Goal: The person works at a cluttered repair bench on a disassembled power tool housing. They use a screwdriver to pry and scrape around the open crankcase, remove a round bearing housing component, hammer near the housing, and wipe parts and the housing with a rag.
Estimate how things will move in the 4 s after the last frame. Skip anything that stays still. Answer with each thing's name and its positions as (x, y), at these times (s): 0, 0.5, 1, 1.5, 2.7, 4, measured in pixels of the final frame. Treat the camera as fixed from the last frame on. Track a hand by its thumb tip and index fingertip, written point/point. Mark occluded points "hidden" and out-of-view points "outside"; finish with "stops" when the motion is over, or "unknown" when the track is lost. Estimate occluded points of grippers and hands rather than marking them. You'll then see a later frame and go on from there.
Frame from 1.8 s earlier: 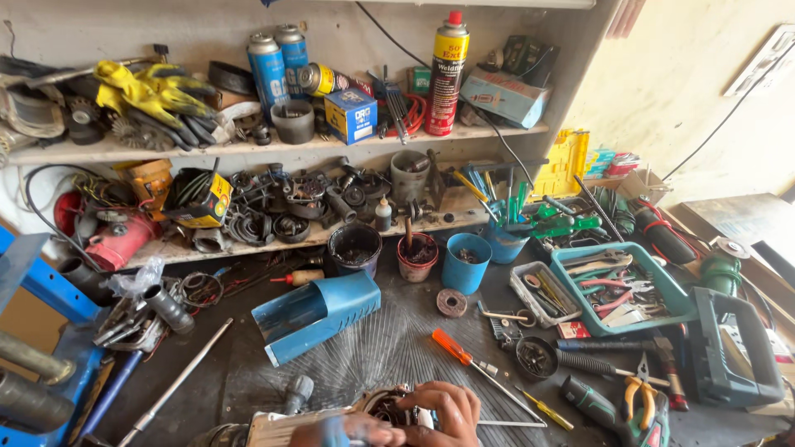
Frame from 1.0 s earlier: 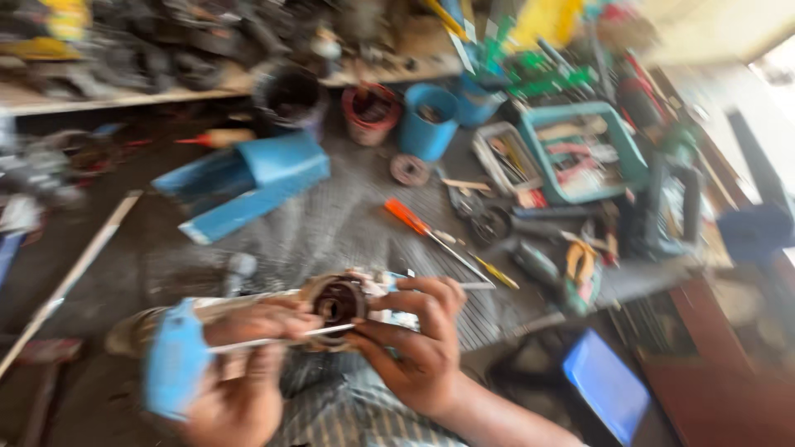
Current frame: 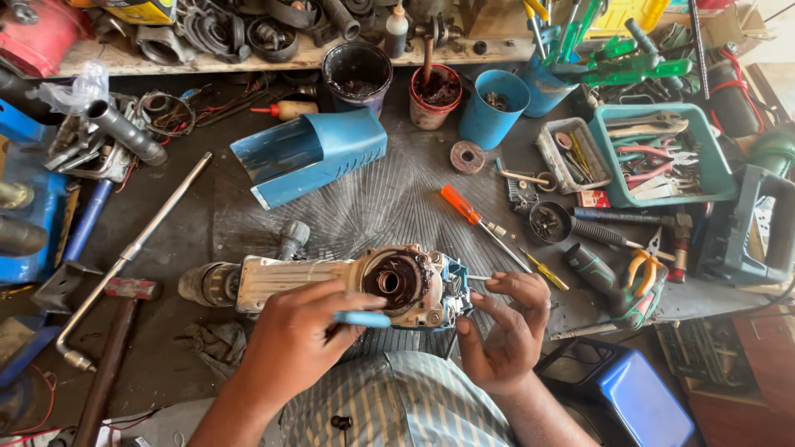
blue T-handle driver: (360, 319) (363, 321) (349, 329) (359, 317) (355, 354) (358, 336)
small dark screw: hidden hidden hidden hidden (437, 352) (437, 374)
left hand: (364, 331)/(379, 304) (348, 318)/(382, 297) (343, 310)/(362, 304) (356, 320)/(365, 290) (375, 352)/(376, 334) (362, 329)/(353, 322)
right hand: (457, 317)/(475, 299) (457, 310)/(474, 293) (452, 313)/(465, 298) (445, 313)/(457, 296) (426, 348)/(443, 347) (442, 376)/(452, 369)

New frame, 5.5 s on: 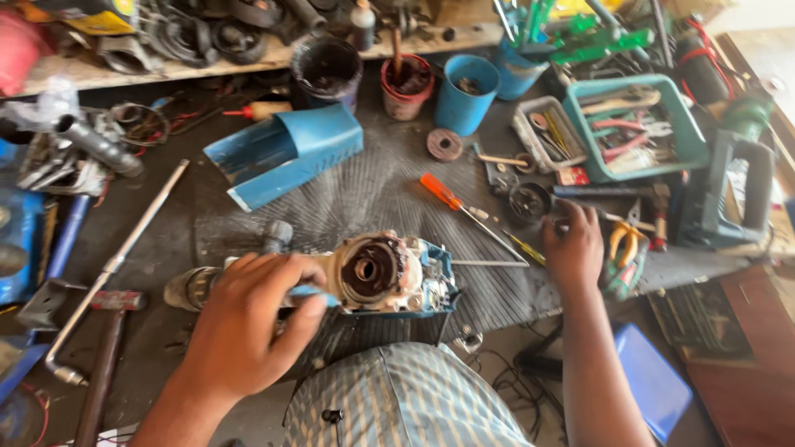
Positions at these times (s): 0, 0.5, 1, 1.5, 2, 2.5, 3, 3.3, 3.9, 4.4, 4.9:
silver and blue power hammer body: (320, 276) (320, 276) (330, 278) (326, 286) (326, 286) (326, 286) (326, 286) (326, 286) (301, 287) (298, 285) (314, 285)
blue T-handle driver: (311, 296) (355, 272) (363, 262) (360, 244) (361, 238) (255, 318) (252, 331) stops
round metal bearing housing cover: (369, 269) (369, 269) (369, 269) (369, 267) (365, 259) (427, 201) (532, 241) (544, 288) (539, 349) (520, 349) (406, 379)
left hand: (317, 293)/(314, 281) (355, 283)/(343, 262) (358, 274)/(345, 250) (367, 256)/(349, 235) (366, 247)/(341, 227) (244, 322)/(244, 306) (249, 344)/(247, 331) (309, 366)/(297, 318) (381, 323)/(380, 283) (383, 322)/(377, 275) (278, 366)/(277, 350)
right hand: (544, 215)/(557, 198) (380, 336)/(412, 230) (367, 319)/(397, 227) (385, 321)/(393, 240) (409, 293)/(386, 274) (463, 214)/(466, 204) (560, 257)/(545, 241) (562, 317)/(549, 300) (558, 382)/(548, 355) (543, 382)/(530, 351) (438, 400)/(421, 385)

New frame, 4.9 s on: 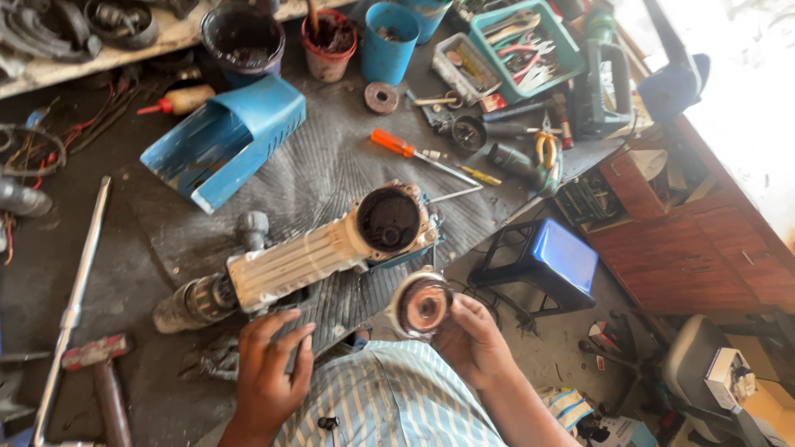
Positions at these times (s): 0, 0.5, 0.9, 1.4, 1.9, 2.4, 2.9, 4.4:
round metal bearing housing cover: (422, 305) (337, 375) (335, 392) (343, 375) (346, 349) (330, 310) (329, 298) (456, 302)
left hand: (310, 338)/(307, 322) (235, 412)/(330, 337) (228, 380)/(343, 380) (227, 374)/(333, 357) (239, 416)/(315, 334) (250, 414)/(285, 326) (264, 422)/(289, 330) (343, 287)/(337, 231)
right hand: (459, 307)/(439, 304) (365, 344)/(359, 354) (362, 366)/(352, 364) (369, 346)/(359, 356) (376, 331)/(365, 339) (362, 318)/(346, 320) (350, 329)/(345, 317) (463, 337)/(470, 323)

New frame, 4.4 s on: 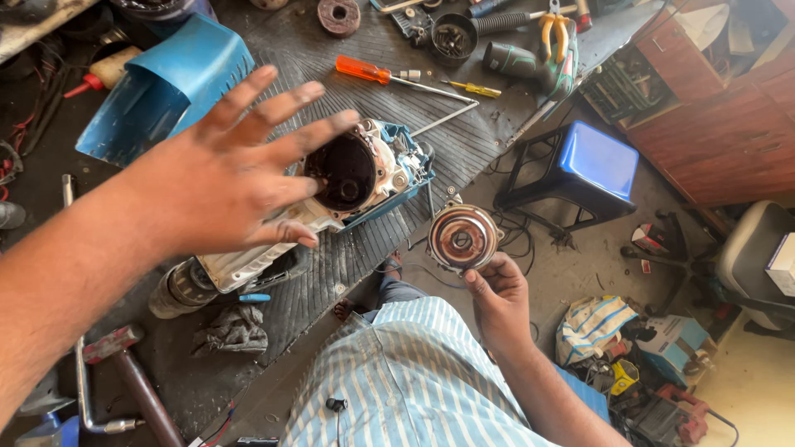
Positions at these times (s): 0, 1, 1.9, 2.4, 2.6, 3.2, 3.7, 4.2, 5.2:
round metal bearing housing cover: (462, 237) (463, 233) (472, 192) (453, 109) (438, 96) (418, 95) (389, 97) (383, 99) (306, 64)
left hand: (308, 251)/(294, 187) (299, 239)/(320, 156) (289, 219)/(308, 183) (290, 200)/(308, 184) (292, 215)/(308, 182) (338, 228)/(325, 153) (388, 111)/outside (365, 53)/outside (250, 205)/(216, 174)
right hand: (470, 275)/(477, 258) (470, 266)/(477, 252) (479, 226)/(488, 216) (464, 147)/(472, 133) (454, 135)/(460, 121) (438, 128)/(438, 107) (418, 128)/(413, 114) (419, 121)/(411, 111) (331, 72)/(328, 47)

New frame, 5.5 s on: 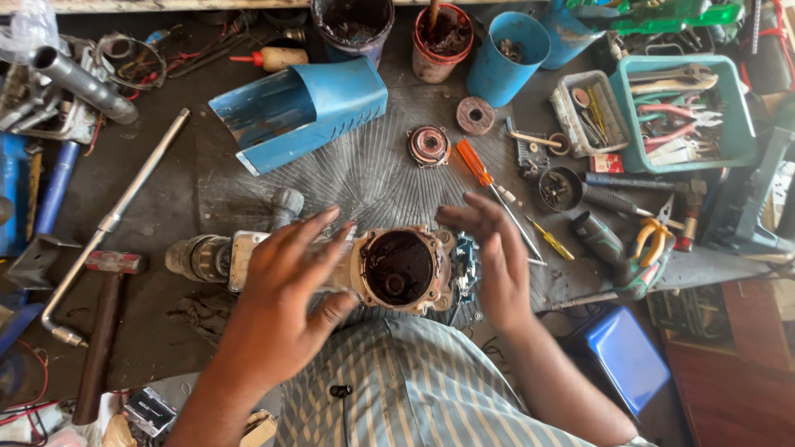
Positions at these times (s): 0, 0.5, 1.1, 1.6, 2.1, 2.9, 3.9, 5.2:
silver and blue power hammer body: (338, 266) (329, 279) (328, 314) (327, 309) (325, 314) (326, 292) (314, 280) (311, 284)
left hand: (355, 298)/(346, 228) (355, 369)/(355, 300) (338, 418)/(368, 385) outside/(392, 405) outside/(394, 433) (467, 432)/(455, 349) outside outside/(363, 16)
right hand: (488, 239)/(468, 196) (386, 349)/(452, 237) (402, 363)/(438, 309) (399, 363)/(442, 304) (401, 364)/(438, 312) (417, 328)/(449, 271) (391, 319)/(434, 224) (391, 315)/(432, 224)

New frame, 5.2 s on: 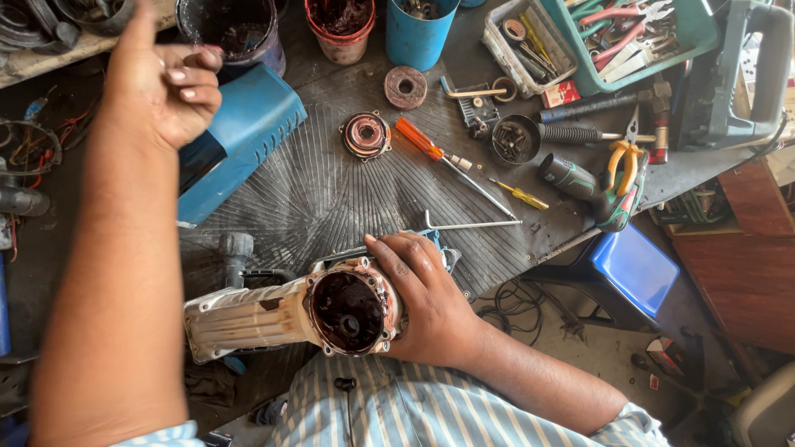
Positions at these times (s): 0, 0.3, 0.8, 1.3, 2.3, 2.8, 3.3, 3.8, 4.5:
silver and blue power hammer body: (283, 317) (283, 314) (283, 317) (298, 311) (283, 309) (301, 310) (301, 307) (299, 304) (279, 308)
left hand: outside/(224, 25) (201, 37)/outside (242, 210)/(254, 198) (302, 299)/(331, 262) (254, 380)/(232, 304) (275, 366)/(290, 303) (237, 309)/(274, 299) (241, 323)/(242, 328) (198, 379)/(177, 374)
right hand: (361, 336)/(370, 237) (361, 338)/(370, 237) (362, 342)/(367, 235) (360, 337)/(370, 236) (359, 335)/(369, 232) (359, 334)/(368, 232) (361, 333)/(367, 231) (366, 332)/(387, 222) (353, 410)/(339, 382)

